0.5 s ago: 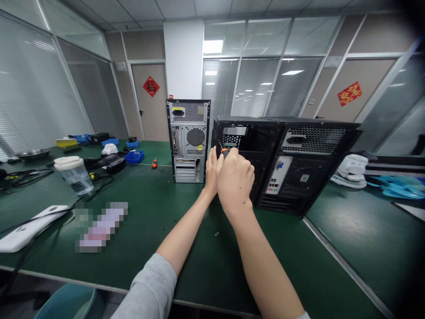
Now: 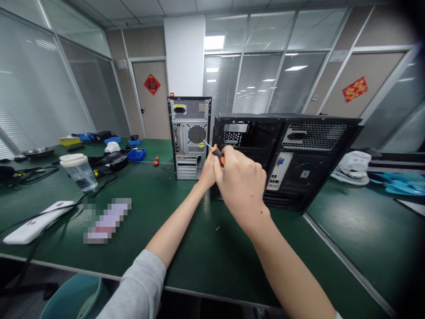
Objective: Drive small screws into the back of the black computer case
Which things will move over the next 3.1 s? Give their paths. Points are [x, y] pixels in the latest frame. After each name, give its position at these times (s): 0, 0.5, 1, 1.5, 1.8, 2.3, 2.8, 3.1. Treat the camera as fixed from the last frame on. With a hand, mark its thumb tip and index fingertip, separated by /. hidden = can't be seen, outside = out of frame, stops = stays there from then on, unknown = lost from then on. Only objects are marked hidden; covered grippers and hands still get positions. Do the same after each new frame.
orange and black screwdriver: [217, 153] [208, 194] [237, 213] [241, 217] [241, 219] [246, 217] [245, 220] [244, 220]
small metal screw: [216, 229] [216, 229] [216, 229] [216, 223] [215, 218] [214, 211] [214, 203] [213, 204]
right hand: [219, 157]/[224, 161] [210, 199]/[210, 195] [241, 217]/[236, 212] [243, 219]/[240, 217] [242, 222]/[239, 219] [248, 221]/[245, 217] [247, 225]/[244, 217] [247, 227]/[243, 218]

